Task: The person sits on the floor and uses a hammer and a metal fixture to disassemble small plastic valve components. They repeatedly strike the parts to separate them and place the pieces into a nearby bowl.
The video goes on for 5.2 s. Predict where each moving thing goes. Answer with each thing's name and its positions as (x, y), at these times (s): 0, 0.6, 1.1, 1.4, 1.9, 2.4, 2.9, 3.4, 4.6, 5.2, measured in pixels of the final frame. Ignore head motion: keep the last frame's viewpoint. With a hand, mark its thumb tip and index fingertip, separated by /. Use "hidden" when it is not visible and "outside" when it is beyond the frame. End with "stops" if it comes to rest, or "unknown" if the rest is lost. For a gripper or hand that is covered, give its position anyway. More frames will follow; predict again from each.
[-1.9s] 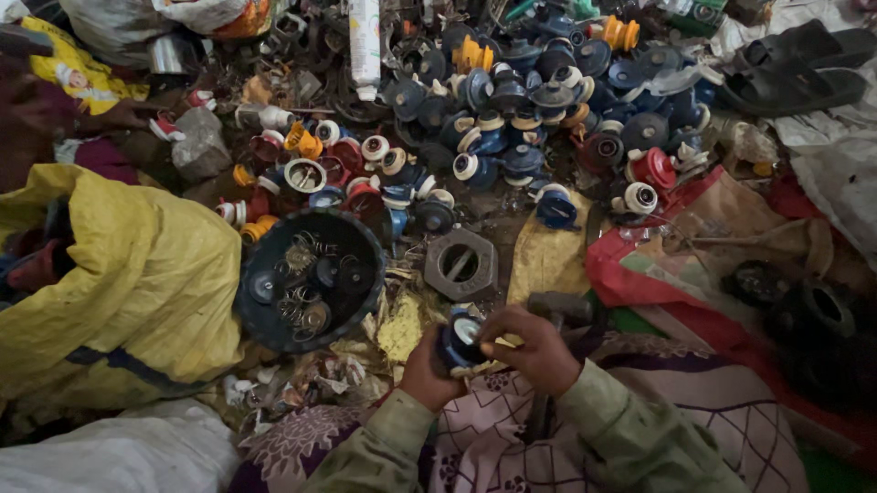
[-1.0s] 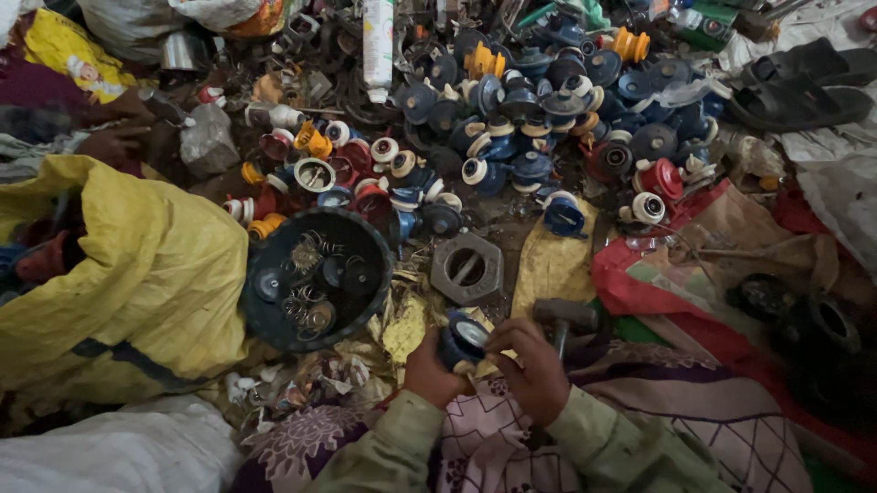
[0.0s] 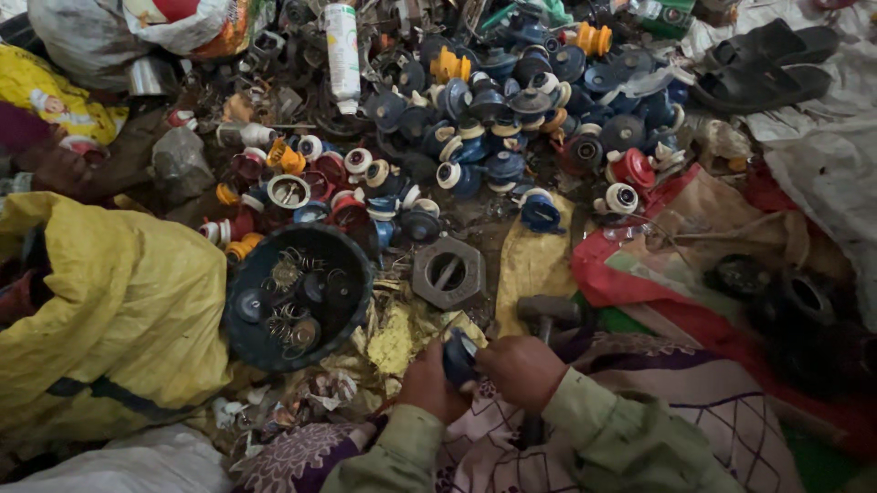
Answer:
blue plastic valve body: (458, 360) (469, 365) (473, 363) (491, 362) (474, 339) (445, 334) (447, 322) (470, 346) (576, 277) (558, 297)
black round valve disc: (466, 351) (494, 327) (495, 333) (497, 323) (546, 287) (529, 255) (412, 275) (300, 294) stops
cream plastic valve ring: (469, 386) (476, 384) (482, 383) (505, 389) (481, 375) (467, 342) (461, 343) hidden (595, 312) (585, 321)
red-handled pliers: hidden hidden (397, 397) (397, 397) (397, 397) (397, 397) (397, 397) (397, 397) (436, 371) (373, 359)
left hand: (471, 384)/(446, 352) (469, 393)/(457, 343) (486, 401)/(465, 363) (508, 391)/(477, 351) (492, 378)/(467, 333) (470, 342)/(457, 351) (466, 349)/(441, 323) (489, 399)/(456, 339) (433, 374)/(413, 376) (386, 359)/(375, 328)
right hand: (492, 375)/(488, 368) (510, 314)/(515, 313) (480, 335)/(490, 328) (486, 318)/(491, 318) (575, 262)/(558, 267) (568, 254)/(530, 259) (530, 322)/(502, 332) (512, 328)/(476, 338) (597, 287)/(587, 266) (600, 276)/(572, 267)

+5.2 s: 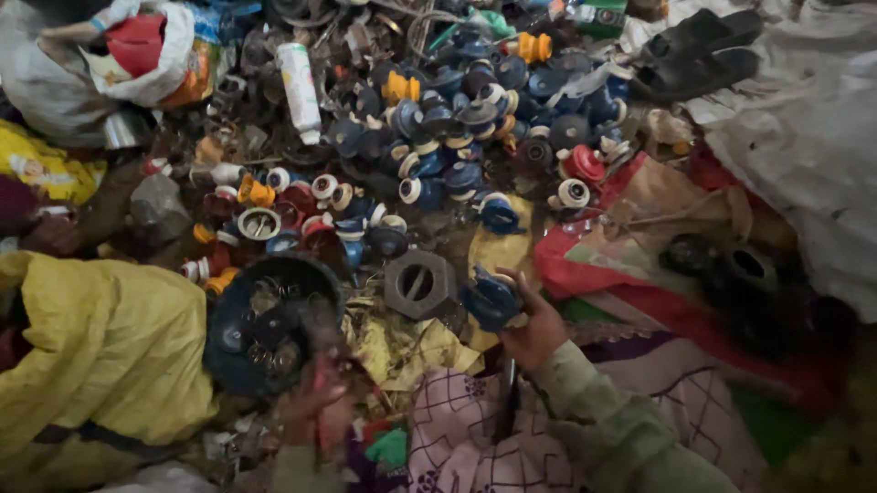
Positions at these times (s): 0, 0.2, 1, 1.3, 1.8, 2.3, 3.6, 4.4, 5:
blue plastic valve body: (491, 300) (481, 302) (468, 312) (459, 313) (456, 321) (459, 322) (393, 308) (398, 306) (402, 303)
cream plastic valve ring: (517, 319) (506, 293) (485, 305) (479, 306) (475, 308) (477, 312) (409, 297) stops
metal hammer: (511, 373) (511, 373) (511, 373) (511, 373) (511, 373) (511, 373) (495, 340) (499, 332) (424, 275)
red-handled pliers: (327, 381) (385, 378) (455, 374) (442, 368) (438, 373) (441, 372) (391, 347) (395, 349) (398, 342)
left hand: (340, 379)/(329, 350) (392, 402)/(397, 365) (451, 419)/(444, 380) (449, 409)/(443, 378) (437, 416)/(433, 407) (439, 413)/(439, 397) (397, 378)/(388, 383) (400, 383)/(389, 382) (402, 368)/(396, 382)
right hand: (526, 275)/(499, 270) (508, 283)/(497, 276) (497, 292)/(490, 292) (505, 287)/(484, 293) (474, 303)/(471, 291) (476, 303)/(479, 296) (485, 309)/(494, 303) (484, 324)/(485, 332) (433, 340)/(451, 300)

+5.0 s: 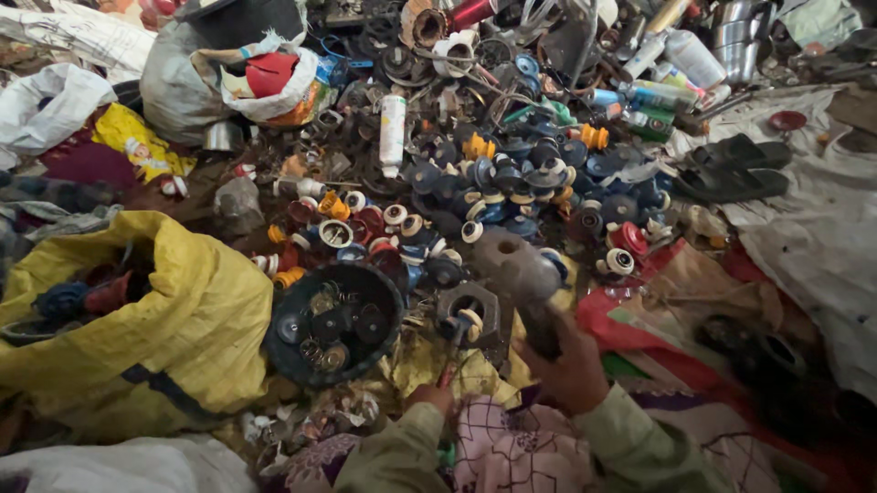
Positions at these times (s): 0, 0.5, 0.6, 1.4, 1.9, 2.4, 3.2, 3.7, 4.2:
blue plastic valve body: (458, 326) (412, 330) (408, 326) (467, 327) (456, 321) (476, 329) (462, 321) (429, 316) (470, 333)
cream plastic valve ring: (471, 322) (422, 319) (419, 315) (476, 319) (467, 311) (470, 312) (476, 315) (441, 309) (481, 330)
metal hammer: (525, 288) (506, 318) (514, 304) (558, 296) (512, 304) (508, 317) (512, 282) (532, 286) (577, 292)
red-handled pliers: (449, 362) (422, 363) (416, 361) (452, 366) (437, 357) (457, 367) (448, 359) (426, 357) (451, 372)
left hand: (451, 387)/(441, 401) (434, 362)/(419, 388) (431, 365)/(415, 389) (446, 386)/(432, 393) (439, 377)/(416, 393) (448, 384)/(430, 386) (445, 378)/(423, 393) (431, 388)/(410, 396) (443, 393)/(429, 389)
right hand: (520, 347)/(538, 316) (505, 351)/(524, 353) (514, 345)/(529, 353) (547, 327)/(539, 319) (514, 332)/(529, 347) (511, 336)/(524, 338) (507, 322)/(520, 321) (540, 326)/(542, 346) (576, 325)/(567, 340)

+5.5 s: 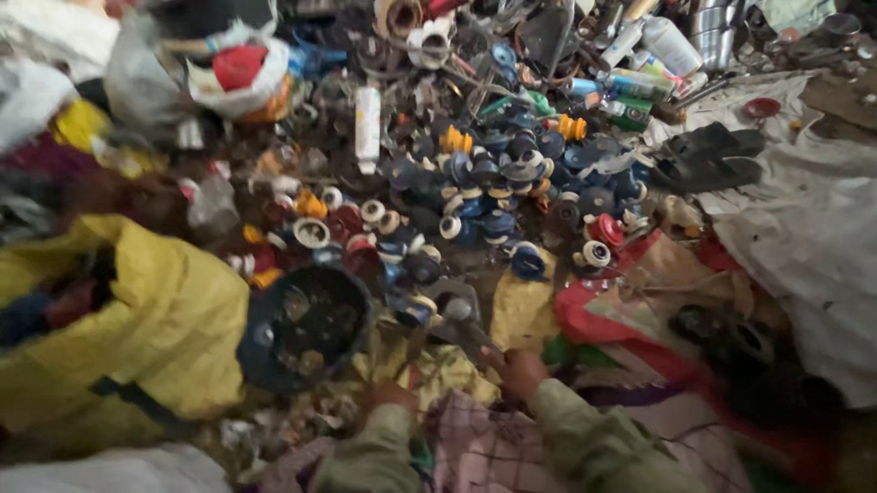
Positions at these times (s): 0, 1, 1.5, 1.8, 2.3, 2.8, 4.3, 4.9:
blue plastic valve body: (412, 312) (445, 281) (462, 265) (462, 265) (462, 265) (462, 265) (487, 362) (431, 367)
cream plastic valve ring: (423, 303) (440, 275) (449, 261) (449, 261) (449, 261) (449, 261) (466, 368) (544, 323)
metal hammer: (469, 329) (516, 287) (557, 318) (559, 315) (546, 281) stops
red-handled pliers: (407, 359) (420, 372) (427, 379) (430, 378) (420, 399) hidden hidden hidden
left hand: (414, 391)/(400, 402) (428, 395)/(403, 404) (424, 399)/(408, 408) (424, 390)/(417, 384) (541, 391)/(538, 382) (489, 312)/(493, 323) (505, 370)/(464, 339) (421, 347)/(436, 367)
right hand: (484, 363)/(502, 370) (515, 326)/(519, 353) (549, 329)/(547, 328) (580, 358)/(581, 335) (571, 299)/(572, 302) (577, 287)/(574, 288) (502, 331)/(492, 356) (555, 291)/(529, 306)

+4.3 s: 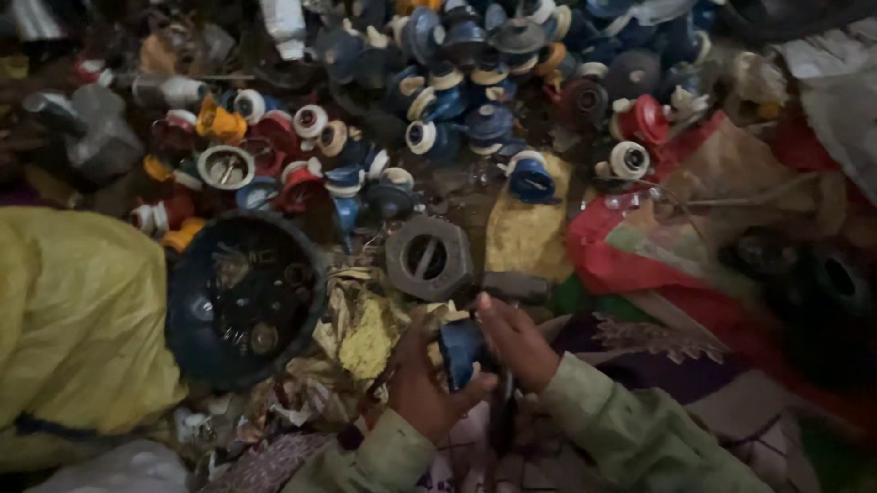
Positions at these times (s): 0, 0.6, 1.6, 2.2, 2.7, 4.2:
blue plastic valve body: (462, 352) (399, 343) (389, 287) (413, 297) (416, 305) (442, 303)
cream plastic valve ring: (437, 355) (541, 283) (527, 301) (529, 304) (521, 306) (503, 340)
left hand: (482, 373)/(432, 321) (382, 324)/(404, 344) (427, 299)/(375, 254) (434, 310)/(389, 278) (431, 322)/(397, 271) (426, 309)/(426, 286)
right hand: (485, 300)/(474, 327) (556, 250)/(521, 266) (529, 263)/(505, 286) (529, 263)/(504, 284) (522, 268)/(500, 287) (493, 322)/(486, 301)

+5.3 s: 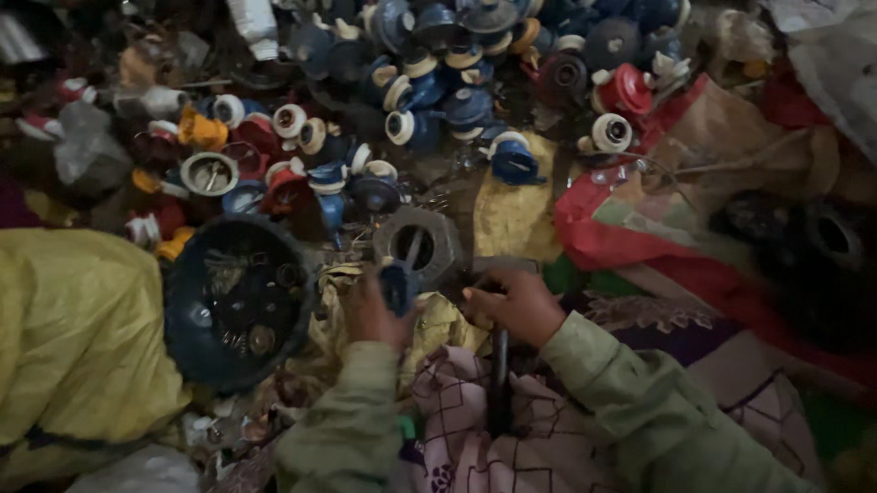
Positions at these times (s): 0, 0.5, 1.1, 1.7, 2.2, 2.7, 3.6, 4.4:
blue plastic valve body: (396, 288) (453, 380) stops
cream plastic valve ring: (480, 314) hidden hidden hidden (483, 295) (480, 312) (558, 297) hidden
left hand: (420, 296)/(383, 261) (431, 333)/(404, 305) (410, 230)/(390, 225) (412, 217)/(389, 194) (239, 367)/(250, 337) (338, 348)/(342, 319) (364, 293)/(372, 289) (358, 448)/(348, 436)
right hand: (470, 295)/(483, 293) (479, 280)/(482, 278) (480, 263)/(485, 268) (482, 257)/(484, 265) (480, 258)/(467, 280) (499, 250)/(453, 285) (593, 245)/(565, 250) (559, 261)/(534, 269)

